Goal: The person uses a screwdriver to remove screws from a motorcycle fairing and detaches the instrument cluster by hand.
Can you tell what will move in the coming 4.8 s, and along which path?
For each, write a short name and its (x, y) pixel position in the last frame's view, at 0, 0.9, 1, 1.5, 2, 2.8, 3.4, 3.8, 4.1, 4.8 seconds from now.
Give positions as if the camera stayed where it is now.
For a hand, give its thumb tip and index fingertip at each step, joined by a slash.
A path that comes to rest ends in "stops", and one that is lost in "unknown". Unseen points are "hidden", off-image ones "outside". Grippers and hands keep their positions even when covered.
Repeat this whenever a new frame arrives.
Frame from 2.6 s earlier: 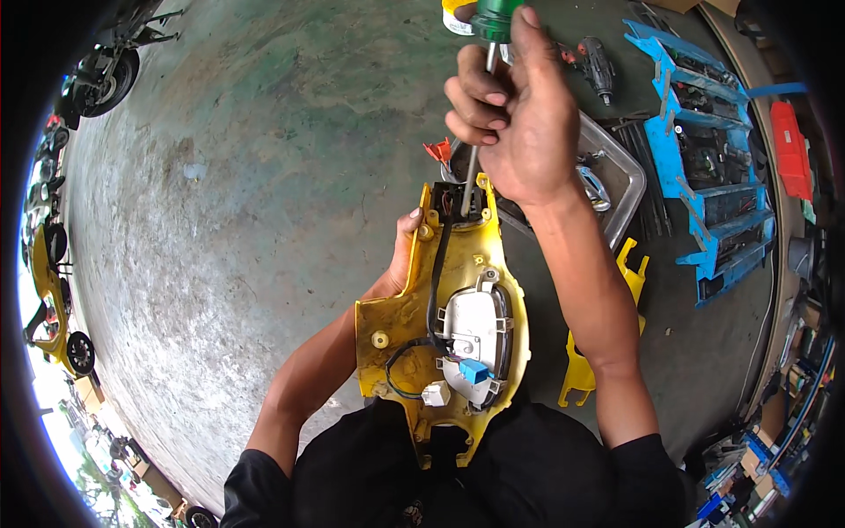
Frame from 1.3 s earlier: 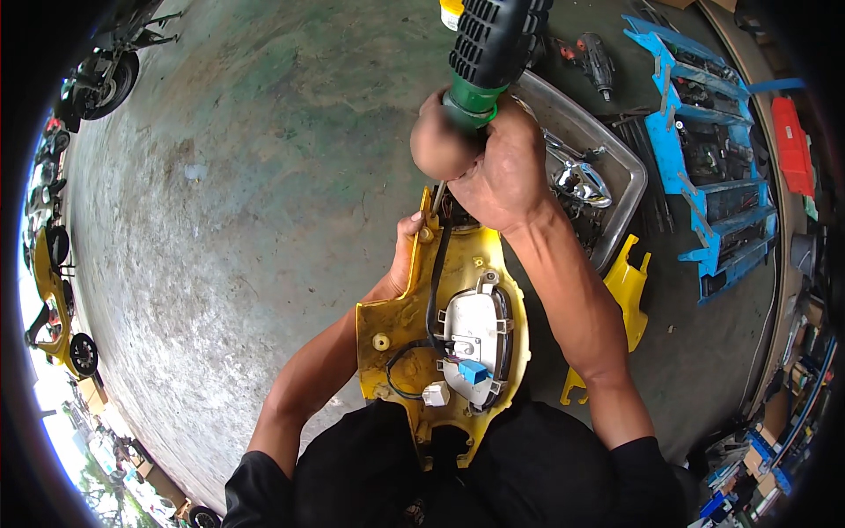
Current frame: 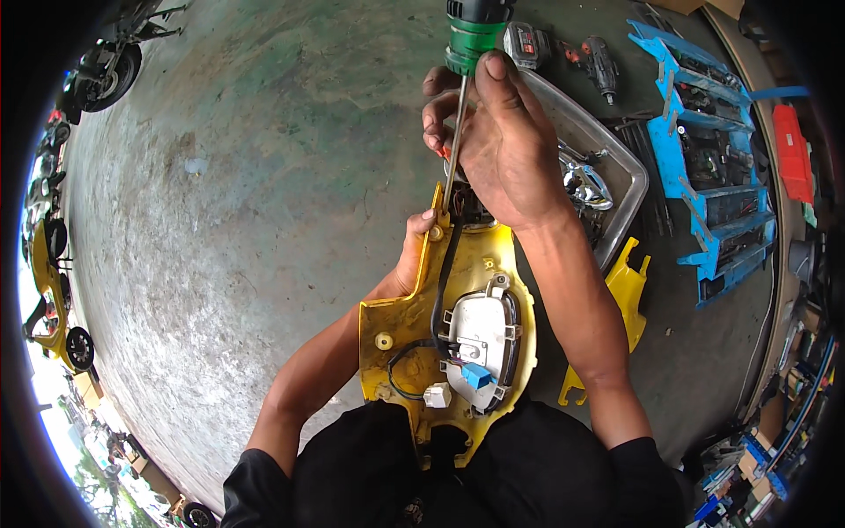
yellow handlebar fairing with instrument cluster: (450, 334) (448, 335) (450, 334) (448, 332) (443, 329) (441, 328) (437, 327) (431, 324) stops
green and black screwdriver: (470, 55) (410, 102) (443, 98) (426, 87) (459, 93) (436, 92) (557, 53) (543, 147) (523, 200) (500, 264)
black switch unit with cable and blue connector: (466, 206) (462, 213) (462, 212) (462, 207) (459, 206) (455, 206) (447, 209) (429, 212) (429, 208) (422, 206)
left hand: (427, 203)/(486, 218) (429, 205)/(482, 209) (429, 204)/(482, 209) (429, 203)/(478, 213) (422, 204)/(476, 210) (420, 204)/(475, 211) (414, 207)/(473, 217) (398, 208)/(450, 213) (397, 209)/(448, 213) (390, 207)/(443, 210)
right hand: (485, 62)/(448, 57) (503, 63)/(443, 120) (500, 66)/(446, 122) (486, 81)/(412, 123) (435, 146)/(443, 126) (434, 156)/(441, 122) (530, 93)/(526, 74) (512, 154)/(513, 151) (493, 186)/(497, 189) (490, 247)/(491, 244)

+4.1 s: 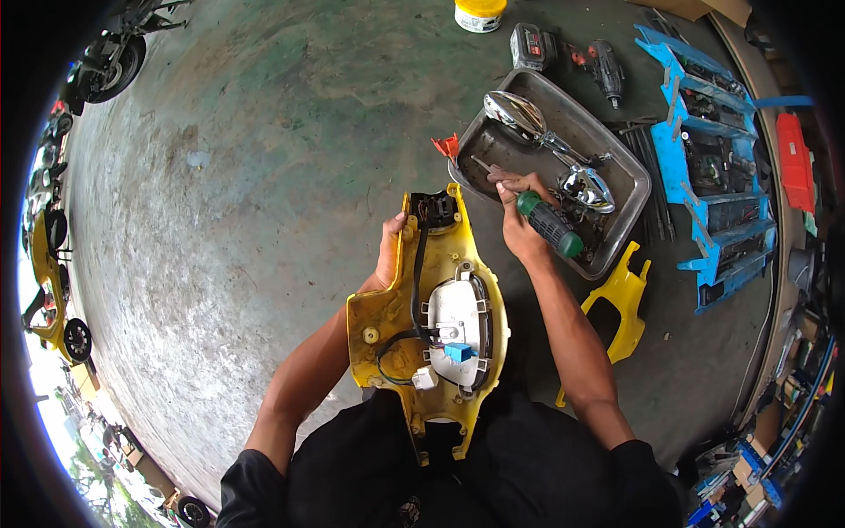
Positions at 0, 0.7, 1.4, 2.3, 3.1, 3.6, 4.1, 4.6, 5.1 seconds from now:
yellow handlebar fairing with instrument cluster: (432, 323) (429, 320) (412, 297) (446, 301) (444, 300) (427, 294) (439, 310) (450, 316) (453, 320)
green and black screwdriver: (528, 203) (503, 266) (507, 275) hidden (501, 269) stops
black switch unit with cable and blue connector: (433, 209) (427, 206) (405, 182) (450, 198) (454, 199) (429, 192) (455, 207) (466, 206) (475, 214)
left hand: (401, 209)/(452, 214) (394, 206)/(446, 210) (376, 192)/(432, 191) (472, 228)/(456, 195) (485, 238)/(448, 196) (429, 214)/(442, 201) (431, 229)/(479, 231) (457, 240)/(490, 229) (470, 249)/(488, 249)
right hand: (497, 188)/(501, 192) (493, 249)/(493, 246) (496, 297)/(498, 293) (487, 197)/(486, 179) (498, 190)/(494, 180) (511, 176)/(513, 167) (479, 181)/(468, 153) (471, 232)/(453, 201) (478, 241)/(465, 231)

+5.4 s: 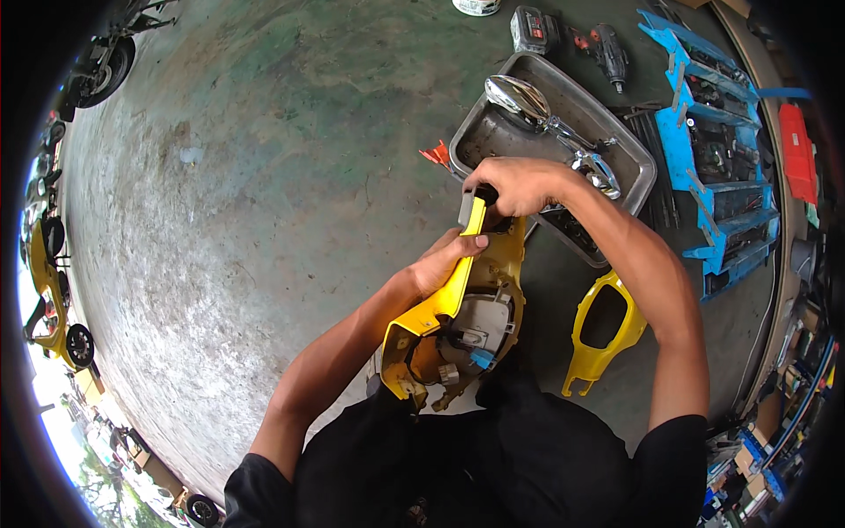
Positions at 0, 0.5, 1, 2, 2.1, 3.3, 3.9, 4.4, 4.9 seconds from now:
yellow handlebar fairing with instrument cluster: (459, 313) (469, 324) (463, 324) (376, 257) (374, 257) (389, 241) (360, 243) (350, 228) (353, 233)
green and black screwdriver: (494, 284) (494, 284) (494, 284) (494, 284) (494, 284) (494, 284) (494, 284) (483, 294) (561, 216)
black switch unit with cable and blue connector: (479, 203) (500, 222) (503, 176) (614, 329) (615, 328) (606, 304) stops
left hand: (488, 241)/(496, 241) (493, 270)/(497, 251) (486, 276)/(498, 255) (257, 190)/(308, 159) (254, 190)/(304, 158) (278, 173)/(339, 147) (325, 216)/(405, 207) (302, 205)/(377, 190) (301, 212)/(376, 195)
right hand: (493, 221)/(476, 207) (498, 251)/(495, 237) (499, 191)/(493, 161) (615, 316)/(613, 310) (613, 317)/(613, 311) (482, 260)/(470, 255) (455, 295)/(437, 286) (456, 329)/(452, 324) (619, 196)/(617, 159)

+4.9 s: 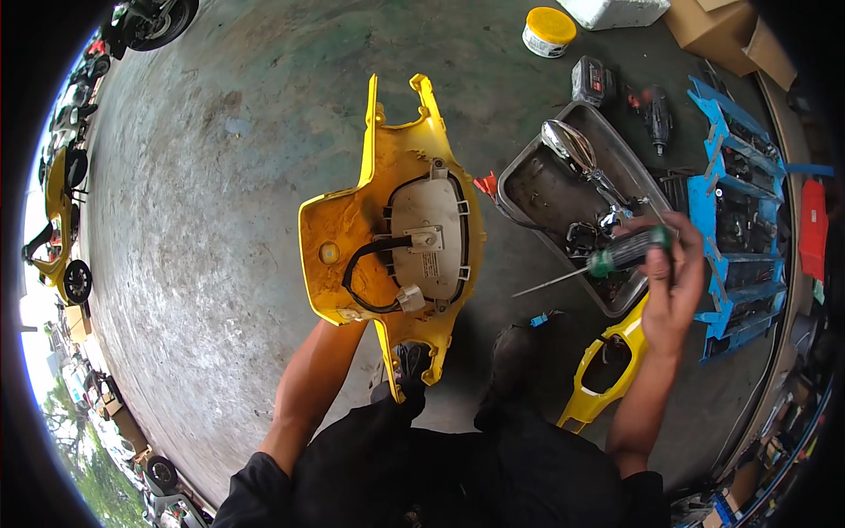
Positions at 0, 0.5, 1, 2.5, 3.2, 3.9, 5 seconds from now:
yellow handlebar fairing with instrument cluster: (397, 242) (423, 254) (420, 253) (416, 251) (411, 256) (404, 246) (402, 244)
green and black screwdriver: (601, 265) (672, 224) (644, 223) (625, 239) (620, 240) (615, 257) (590, 281)
left hand: (352, 210)/(424, 209) (371, 234)/(438, 236) (367, 215)/(431, 217) (362, 198)/(421, 201) (364, 197)/(420, 201) (356, 194)/(407, 204) (360, 203)/(401, 219)
right hand: (652, 256)/(655, 222) (746, 263)/(748, 230) (721, 249)/(712, 228) (682, 239)/(671, 234) (658, 244)/(673, 225) (645, 269)/(642, 245) (625, 287)/(617, 275)

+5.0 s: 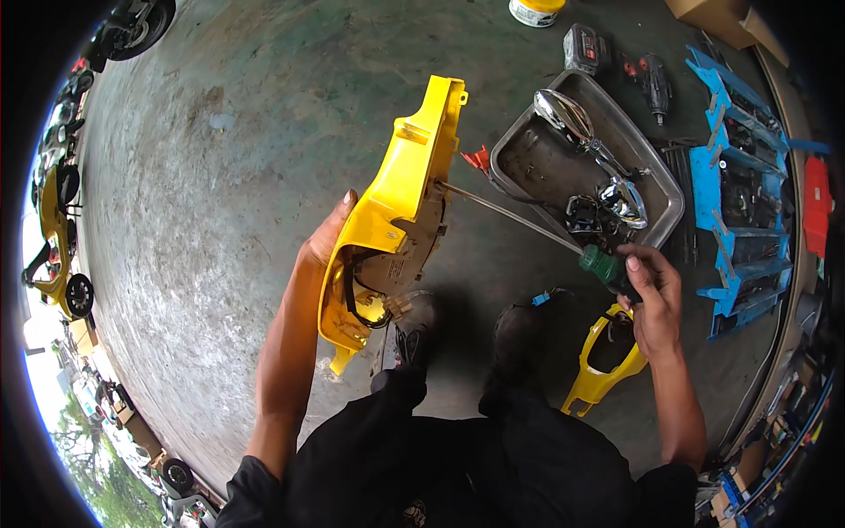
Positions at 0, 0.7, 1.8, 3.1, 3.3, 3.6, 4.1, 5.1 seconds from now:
yellow handlebar fairing with instrument cluster: (393, 227) (402, 227) (429, 250) (460, 257) stops
green and black screwdriver: (593, 259) (606, 223) (542, 283) (545, 228) stops
left hand: (346, 188)/(392, 201) (352, 172)/(400, 180) (413, 203)/(448, 225) (434, 221)/(470, 236) (434, 221)/(471, 235) (430, 212)/(469, 228) (439, 215)/(475, 229) (438, 216)/(472, 231)
right hand: (630, 265)/(621, 251) (656, 224)/(645, 213) (536, 285)/(537, 279) (509, 229)/(508, 222) stops

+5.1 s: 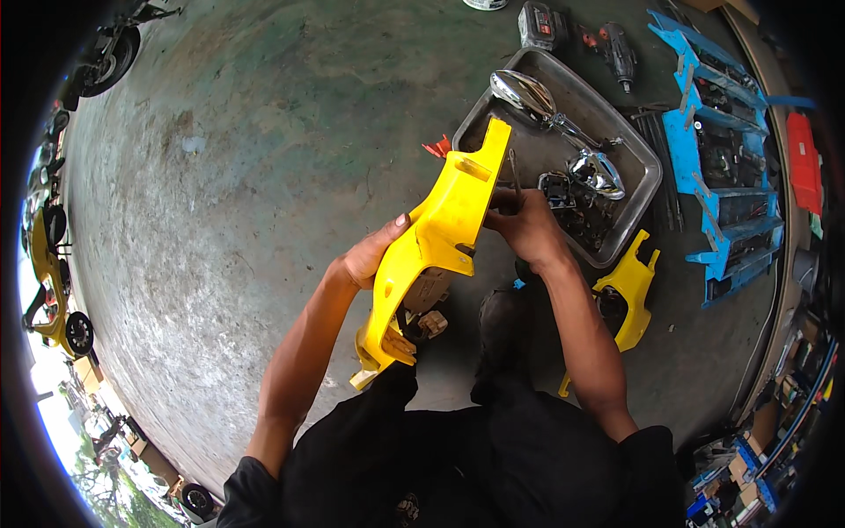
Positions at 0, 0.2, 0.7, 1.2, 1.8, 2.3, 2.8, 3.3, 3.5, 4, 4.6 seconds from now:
yellow handlebar fairing with instrument cluster: (432, 246) (428, 245) (400, 237) (382, 235) (341, 236) (347, 234) (321, 221) (293, 223) (299, 222) (308, 220) (376, 234)
green and black screwdriver: (519, 206) (523, 202) (540, 203) (494, 203) (511, 187) (531, 181) (498, 243) (501, 326) (498, 330) (499, 332) (519, 341)
left hand: (400, 211)/(439, 221) (397, 210)/(438, 221) (361, 196)/(409, 208) (337, 191)/(386, 200) (321, 199)/(364, 202) (311, 203)/(354, 203) (296, 187)/(343, 183) (256, 205)/(305, 190) (261, 209)/(309, 194) (267, 212)/(316, 199) (316, 212)/(366, 212)
right hand: (478, 213)/(476, 207) (480, 215)/(477, 207) (506, 206)/(511, 201) (477, 205)/(485, 198) (486, 192)/(492, 187) (493, 163)/(512, 178) (476, 218)/(492, 214) (498, 340)/(489, 308) (497, 341)/(487, 316) (497, 340)/(488, 314) (518, 334)/(505, 333)

